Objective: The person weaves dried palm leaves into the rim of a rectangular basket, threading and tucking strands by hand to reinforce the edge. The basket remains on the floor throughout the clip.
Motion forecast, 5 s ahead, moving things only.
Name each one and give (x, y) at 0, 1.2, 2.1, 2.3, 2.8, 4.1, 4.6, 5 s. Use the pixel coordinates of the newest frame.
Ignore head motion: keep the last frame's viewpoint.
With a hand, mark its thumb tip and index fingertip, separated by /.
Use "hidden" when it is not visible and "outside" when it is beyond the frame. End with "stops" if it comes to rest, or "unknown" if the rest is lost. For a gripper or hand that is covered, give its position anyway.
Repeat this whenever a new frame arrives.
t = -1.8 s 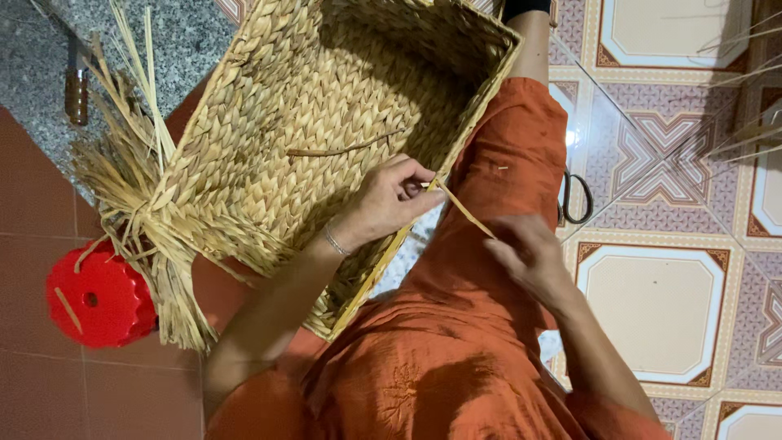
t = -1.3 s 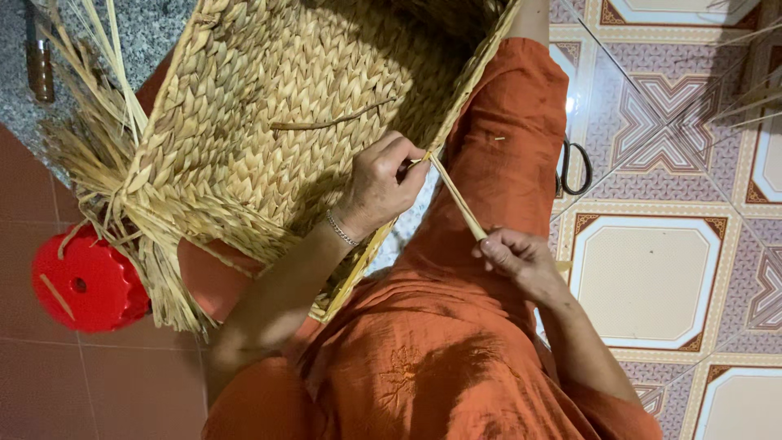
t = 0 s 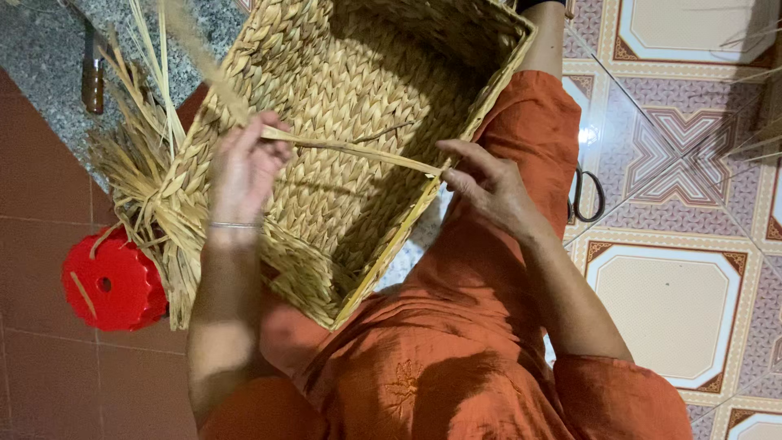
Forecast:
long dried palm leaf strand: (279, 134) (260, 129) (311, 96) (322, 79) (310, 97) (521, 254) (525, 256) (512, 235)
left hand: (259, 121)/(276, 122) (140, 92)/(183, 107) (427, 186)/(420, 175) (436, 183)/(425, 172) (434, 183)/(432, 173) (433, 193)/(438, 170) (435, 196)/(441, 175) (435, 198)/(433, 192)
right hand: (446, 180)/(440, 147) (447, 192)/(460, 178) (447, 187)/(457, 182) (447, 185)/(455, 179) (446, 196)/(450, 187) (600, 322)/(598, 319) (595, 324)/(606, 326) (525, 241)/(519, 228)

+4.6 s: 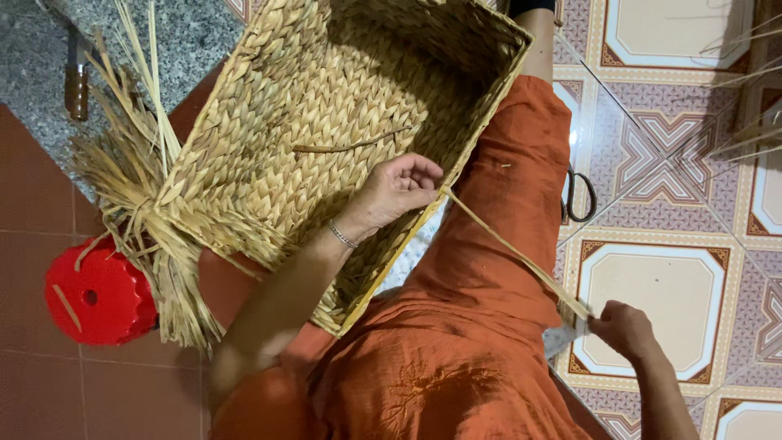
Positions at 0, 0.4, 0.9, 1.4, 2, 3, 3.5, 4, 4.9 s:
long dried palm leaf strand: (519, 255) (510, 233) (490, 247) (474, 280) (469, 275) (276, 86) (276, 106) (328, 119) (382, 132)
left hand: (433, 197)/(439, 176) (433, 198)/(431, 193) (432, 194)/(423, 198) (431, 189)/(421, 196) (419, 173)/(419, 186) (209, 41)/(210, 28) (223, 92)/(191, 53) (304, 109)/(338, 120) (428, 181)/(423, 165)
right hand: (590, 320)/(600, 322) (522, 239)/(516, 227) (495, 253)/(498, 259) (475, 290)/(480, 300) (456, 195)/(447, 177) (453, 189)/(460, 162) (446, 189)/(451, 188) (445, 188)/(450, 187) (442, 194)/(450, 184)

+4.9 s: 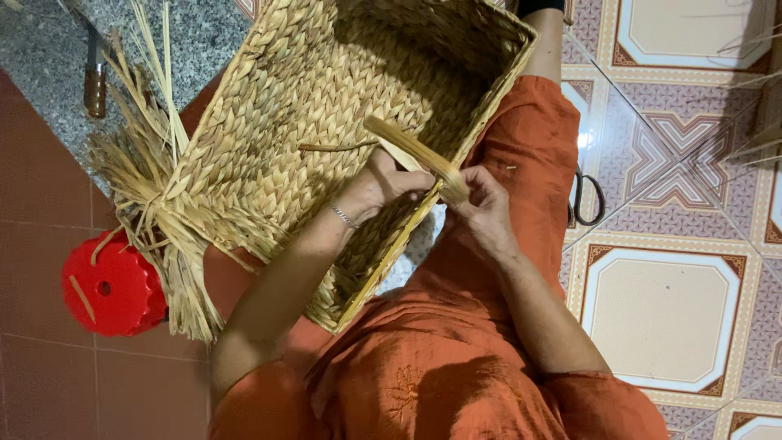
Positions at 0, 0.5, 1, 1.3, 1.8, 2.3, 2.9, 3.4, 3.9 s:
long dried palm leaf strand: (385, 131) (365, 147) (368, 155) (364, 161) (360, 177) (366, 164) (368, 160) (365, 160) (360, 176)
left hand: (430, 181)/(425, 164) (419, 193)/(422, 179) (423, 193)/(422, 185) (421, 196)/(421, 188) (419, 193)/(425, 188) (419, 197)/(422, 188) (423, 193)/(421, 185) (421, 193)/(422, 184) (417, 193)/(423, 181)
right hand: (445, 194)/(453, 184) (440, 200)/(449, 191) (436, 199)/(443, 192) stops

